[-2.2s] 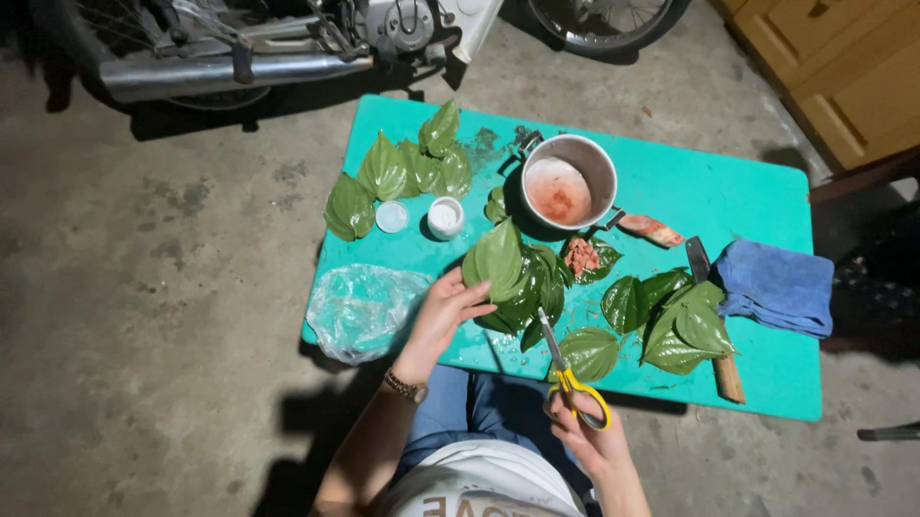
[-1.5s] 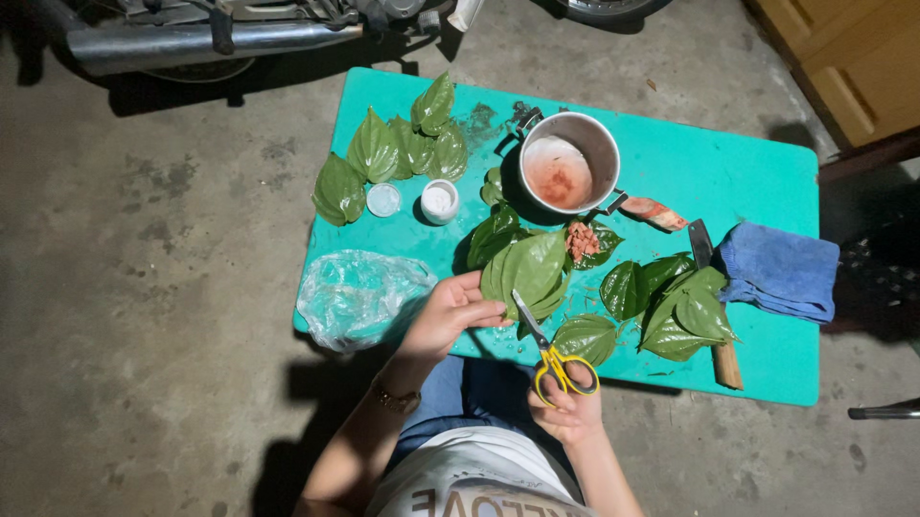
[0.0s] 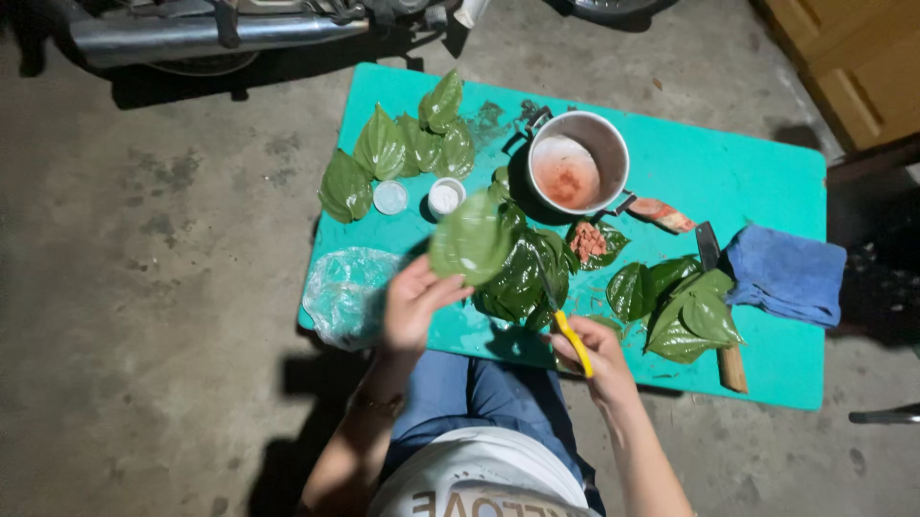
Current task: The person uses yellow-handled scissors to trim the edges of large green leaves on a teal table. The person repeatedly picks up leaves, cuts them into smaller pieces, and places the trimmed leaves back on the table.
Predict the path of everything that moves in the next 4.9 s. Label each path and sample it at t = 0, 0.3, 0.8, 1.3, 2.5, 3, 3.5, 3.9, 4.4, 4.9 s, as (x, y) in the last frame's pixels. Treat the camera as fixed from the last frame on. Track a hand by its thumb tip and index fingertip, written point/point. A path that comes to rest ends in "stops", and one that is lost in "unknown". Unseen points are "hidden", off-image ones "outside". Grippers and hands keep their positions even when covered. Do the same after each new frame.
yellow-handled scissors: (562, 322) (519, 243) (495, 210) (507, 225) (512, 296) (587, 316) (625, 344) (605, 344) (600, 356) (556, 359)
green betel leaf: (471, 238) (370, 238) (363, 250) (377, 240) (439, 227) (467, 103) (497, 109) stops
green betel leaf: hidden hidden hidden hidden hidden hidden hidden (510, 244) (492, 254) (461, 269)
left hand: (454, 279)/(458, 247) (371, 282)/(368, 251) (362, 286)/(364, 259) (375, 278)/(376, 250) (433, 266)/(438, 241) (460, 130)/(451, 107) (479, 109)/(471, 85) (519, 232)/(513, 220) (496, 291)/(481, 288) (462, 303)/(448, 273)
right hand: (553, 339)/(556, 342) (532, 264)/(545, 249) (502, 222)/(514, 211) (516, 242)/(527, 230) (520, 318)/(531, 305) (580, 337)/(589, 334) (611, 361)/(621, 358) (591, 364)/(599, 361) (587, 376)/(593, 378) (549, 379)/(555, 378)

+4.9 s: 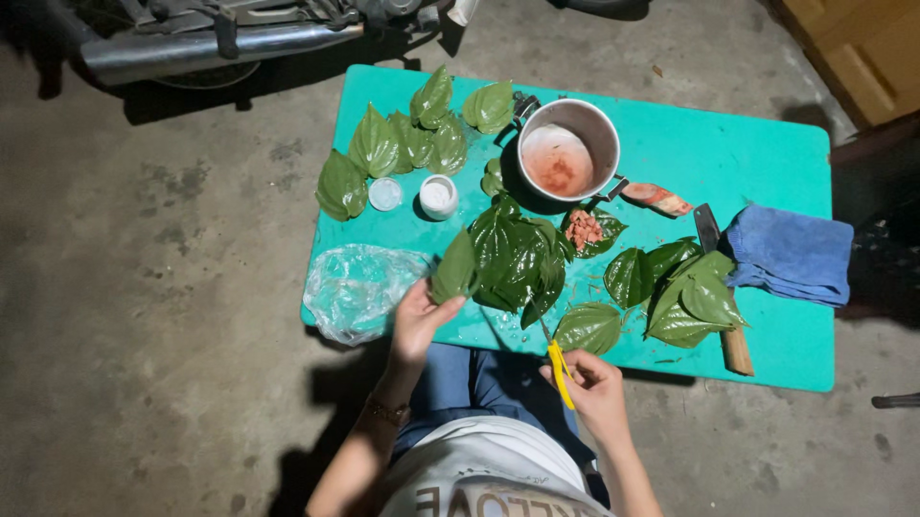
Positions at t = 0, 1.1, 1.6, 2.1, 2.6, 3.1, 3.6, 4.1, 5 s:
yellow-handled scissors: (553, 352) (549, 352) (545, 349) (528, 346) (537, 339) (567, 328) (569, 323) (594, 342) (569, 345)
green betel leaf: (454, 267) (502, 273) (486, 264) (483, 261) (473, 248) (389, 241) (438, 133) (508, 126) (496, 125)
left hand: (457, 300)/(442, 271) (491, 300)/(495, 282) (482, 297)/(491, 276) (481, 297)/(487, 275) (474, 287)/(481, 263) (395, 270)/(390, 248) (437, 155)/(418, 132) (508, 138)/(489, 113) (475, 239)/(464, 236)
right hand: (547, 372)/(553, 371) (575, 365)/(549, 367) (569, 356)/(549, 382) (531, 368)/(528, 374) (539, 362)/(531, 359) (556, 348)/(559, 356) (559, 343)/(559, 349) (583, 358)/(582, 365) (561, 367)/(564, 377)

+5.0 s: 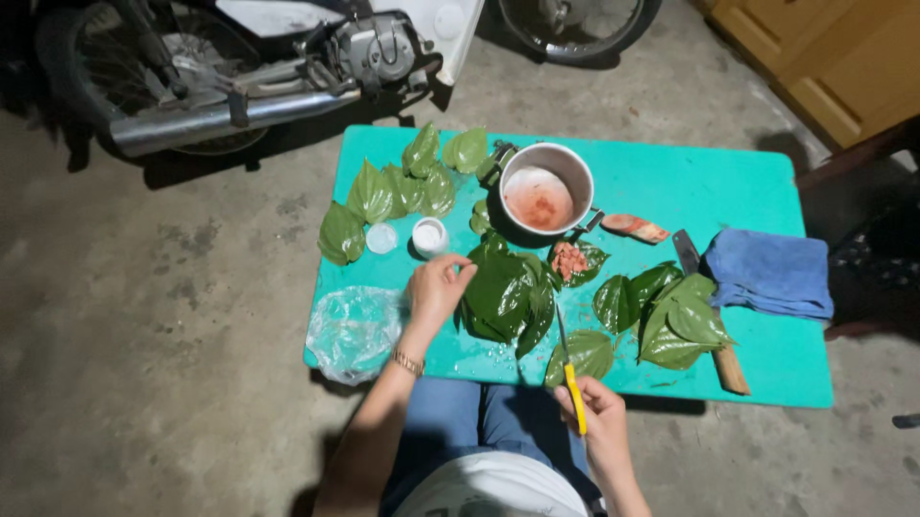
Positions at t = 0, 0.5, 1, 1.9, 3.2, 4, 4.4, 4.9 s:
yellow-handled scissors: (568, 371) (556, 376) (537, 386) (546, 392) (539, 356) (627, 207) (655, 230) (676, 252)
green betel leaf: (489, 283) (461, 291) (481, 294) (478, 294) (477, 297) (429, 222) (477, 189) (537, 160)
metal pot with black handles: (546, 188) (546, 188) (546, 188) (546, 188) (546, 188) (543, 188) (569, 207) (583, 218)
left hand: (474, 271)/(464, 269) (461, 318)/(440, 298) (472, 328)/(478, 302) (463, 322)/(474, 303) (463, 322)/(473, 305) (423, 247)/(424, 235) (469, 204)/(466, 189) (535, 171)/(532, 152)
right hand: (561, 393)/(565, 403) (548, 395)/(553, 405) (559, 396)/(534, 394) (573, 392)/(557, 423) (553, 369)/(562, 361) (599, 221)/(606, 225) (624, 235)/(623, 232) (647, 253)/(646, 257)

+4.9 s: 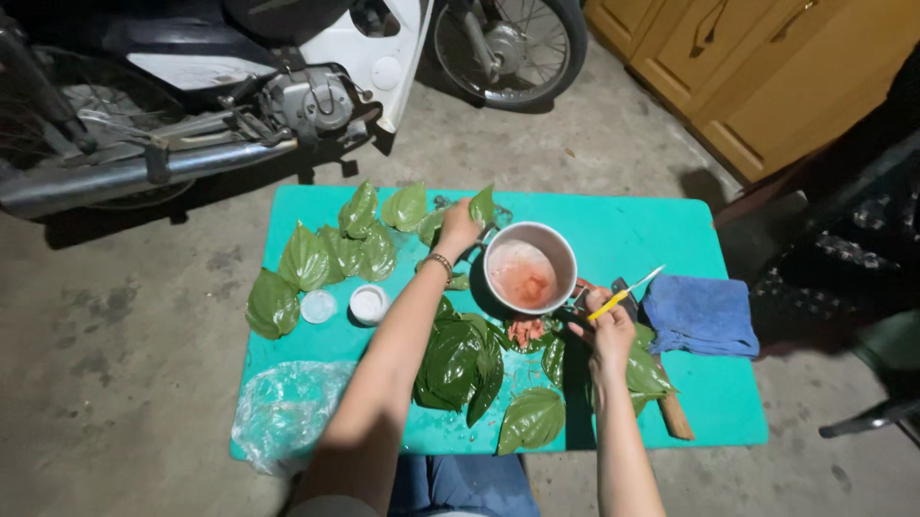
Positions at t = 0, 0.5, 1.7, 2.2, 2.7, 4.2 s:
yellow-handled scissors: (620, 296) (577, 340) (476, 362) (407, 305) (408, 307) (414, 308)
green betel leaf: hidden (453, 356) (396, 373) (399, 380) (399, 380) (329, 362)
left hand: (480, 215)/(476, 196) (454, 289)/(451, 284) (385, 394)/(362, 357) (386, 320)/(349, 283) (386, 314)/(356, 278) (343, 381)/(337, 357)
right hand: (593, 298)/(592, 301) (563, 355)/(557, 358) (480, 383)/(488, 384) (412, 321)/(428, 307) (414, 315)/(431, 302) (427, 324)/(438, 315)

